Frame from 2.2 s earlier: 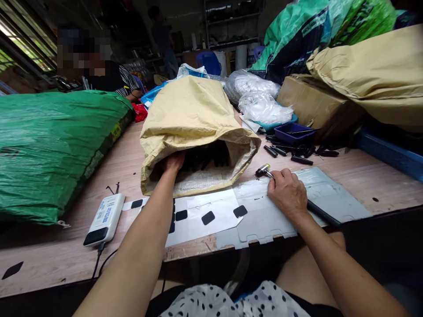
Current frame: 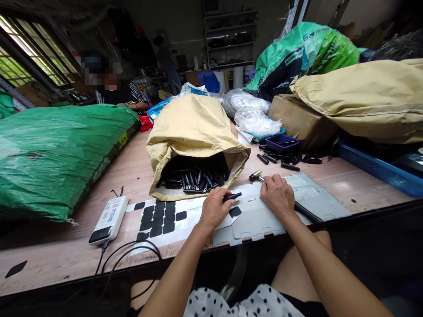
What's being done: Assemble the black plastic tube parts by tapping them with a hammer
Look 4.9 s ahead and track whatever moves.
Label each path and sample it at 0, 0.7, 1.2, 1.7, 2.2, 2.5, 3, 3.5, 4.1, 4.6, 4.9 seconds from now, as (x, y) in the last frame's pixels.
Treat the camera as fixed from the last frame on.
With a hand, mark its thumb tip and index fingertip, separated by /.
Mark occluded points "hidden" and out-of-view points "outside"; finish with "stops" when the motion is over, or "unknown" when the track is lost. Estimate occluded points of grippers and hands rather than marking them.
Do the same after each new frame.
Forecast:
small hammer with black handle: (285, 197) (271, 214) (262, 218) (274, 212) (284, 198) stops
black plastic tube part: (231, 197) (231, 201) (231, 201) (231, 201) (230, 196) (230, 196) (248, 304) hidden hidden hidden hidden
left hand: (232, 202)/(232, 198) (233, 205)/(232, 200) (232, 205)/(231, 201) (232, 203)/(231, 200) (226, 191)/(223, 204) (226, 192)/(223, 204) (246, 295)/(245, 292) (239, 279)/(236, 276) (190, 197)/(191, 193) (201, 191)/(197, 188) (195, 191)/(194, 190)
right hand: (265, 183)/(265, 181) (258, 199)/(251, 190) (248, 205)/(240, 194) (256, 196)/(250, 188) (265, 182)/(263, 176) stops

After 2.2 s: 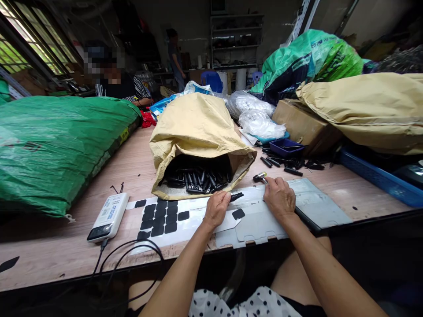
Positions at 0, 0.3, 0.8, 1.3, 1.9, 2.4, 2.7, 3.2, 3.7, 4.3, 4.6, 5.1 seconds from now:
black plastic tube part: (234, 197) (234, 198) (252, 308) hidden hidden hidden hidden hidden hidden hidden hidden hidden
black plastic tube part: hidden hidden hidden hidden (192, 193) (196, 191) (192, 195) (226, 214) (229, 229) (233, 229) (233, 238) (242, 248)
left hand: (230, 193)/(227, 205) (230, 193)/(227, 205) (252, 299)/(249, 295) (241, 281)/(237, 279) (192, 197)/(193, 192) (204, 191)/(200, 188) (198, 191)/(197, 189) (223, 216)/(222, 210) (227, 225)/(229, 223) (233, 237)/(235, 223) (237, 246)/(237, 235) (240, 257)/(243, 249)
right hand: (268, 185)/(266, 179) (268, 185)/(267, 179) (268, 185)/(267, 179) (267, 185)/(267, 179) (268, 185)/(267, 179) (268, 185)/(267, 179) (268, 185)/(267, 178) (227, 222)/(223, 211) (231, 232)/(230, 233) (232, 231)/(240, 237) (239, 241)/(243, 243) (243, 255)/(248, 255)

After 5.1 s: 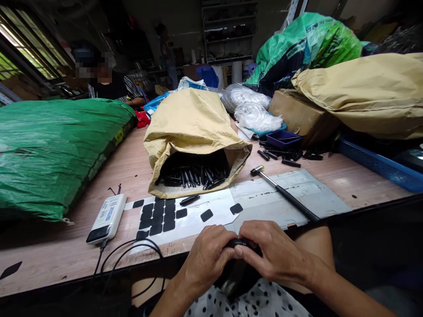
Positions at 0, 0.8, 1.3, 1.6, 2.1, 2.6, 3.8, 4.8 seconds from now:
small hammer with black handle: (282, 191) (282, 191) (282, 191) (282, 191) (282, 191) (282, 191) (287, 196) (257, 230)
black plastic tube part: (239, 242) (240, 255) (244, 257) (243, 258) (247, 258) (246, 256) (229, 203) (223, 206)
left hand: (238, 251)/(241, 244) (249, 273)/(244, 267) (248, 271)/(250, 266) (240, 262)/(243, 264) (235, 258)/(243, 261) (240, 257)/(243, 262) (233, 206)/(231, 200) (228, 209)/(228, 206)
right hand: (240, 250)/(246, 249) (244, 260)/(250, 264) (246, 263)/(254, 267) (254, 267)/(247, 261) (253, 270)/(254, 267) (250, 263)/(255, 267) (277, 188)/(276, 190) (254, 221)/(240, 208)

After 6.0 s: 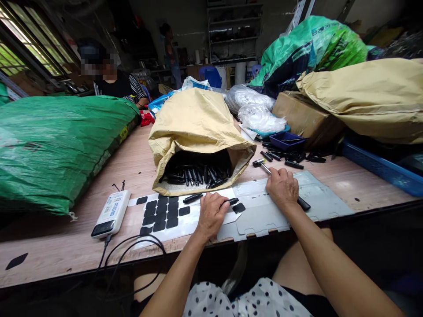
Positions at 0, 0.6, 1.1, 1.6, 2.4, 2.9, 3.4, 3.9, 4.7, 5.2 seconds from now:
small hammer with black handle: (281, 185) (283, 185) (282, 185) (283, 184) (277, 215) (264, 223) (285, 196) (281, 192) stops
black plastic tube part: (229, 203) (228, 259) hidden hidden hidden hidden hidden hidden hidden hidden
black plastic tube part: (192, 198) (192, 198) (193, 198) (230, 196) (234, 201) (234, 200) (235, 201) (236, 198) (247, 271) hidden
left hand: (229, 202)/(231, 202) (229, 264)/(237, 252) (198, 201)/(199, 193) (228, 200)/(228, 196) (236, 205)/(235, 200) (236, 204)/(235, 201) (234, 204)/(235, 200) (235, 200)/(237, 199) (251, 268)/(250, 267) (215, 176)/(211, 180)
right hand: (272, 177)/(271, 171) (272, 177)/(272, 171) (272, 177)/(272, 172) (272, 176)/(271, 171) (271, 207)/(263, 193) (257, 218)/(246, 203) (277, 191)/(272, 182) (269, 181)/(266, 174) stops

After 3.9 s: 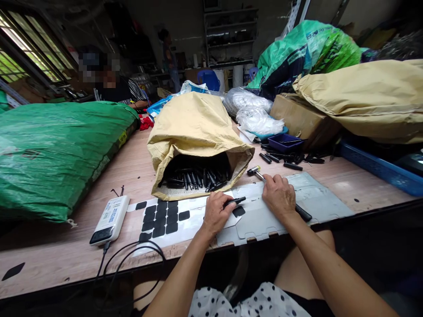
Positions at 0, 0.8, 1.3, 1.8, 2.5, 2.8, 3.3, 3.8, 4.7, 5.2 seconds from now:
small hammer with black handle: (280, 194) (280, 194) (279, 194) (278, 194) (270, 218) (265, 224) (269, 218) (282, 192) stops
black plastic tube part: (235, 202) (247, 277) hidden hidden hidden hidden hidden hidden hidden hidden
black plastic tube part: hidden hidden (207, 179) (234, 204) (234, 202) (233, 203) (235, 202) (230, 195) (256, 289) hidden
left hand: (234, 203)/(235, 202) (251, 274)/(250, 272) (213, 179)/(209, 183) (235, 206)/(234, 202) (234, 207)/(235, 201) (234, 207)/(235, 200) (233, 206)/(234, 201) (225, 198)/(230, 195) (245, 286)/(252, 280) (225, 244)/(225, 263)
right hand: (267, 184)/(265, 177) (267, 184)/(265, 177) (267, 184)/(265, 177) (265, 183)/(264, 177) (262, 210)/(255, 199) (258, 215)/(250, 204) (260, 208)/(253, 198) (269, 180)/(268, 175) (262, 174)/(265, 173) (263, 175)/(265, 173)

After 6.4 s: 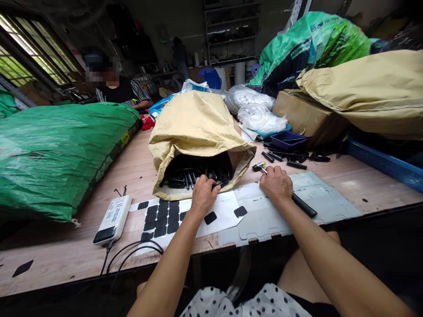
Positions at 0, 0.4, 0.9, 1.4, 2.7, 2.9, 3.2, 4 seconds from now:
small hammer with black handle: (284, 190) (285, 190) (289, 181) (268, 223) (284, 195) stops
black plastic tube part: (215, 184) (232, 198) (236, 202) (233, 203) (237, 203) (265, 267) hidden hidden
left hand: (217, 186)/(216, 185) (230, 202)/(227, 199) (235, 207)/(234, 202) (235, 206)/(234, 201) (237, 208)/(238, 206) (257, 270)/(261, 261) (230, 254)/(233, 273) (263, 274)/(264, 271)
right hand: (265, 173)/(268, 172) (265, 174)/(268, 172) (277, 172)/(275, 163) (254, 209)/(246, 198) (265, 177)/(263, 172) stops

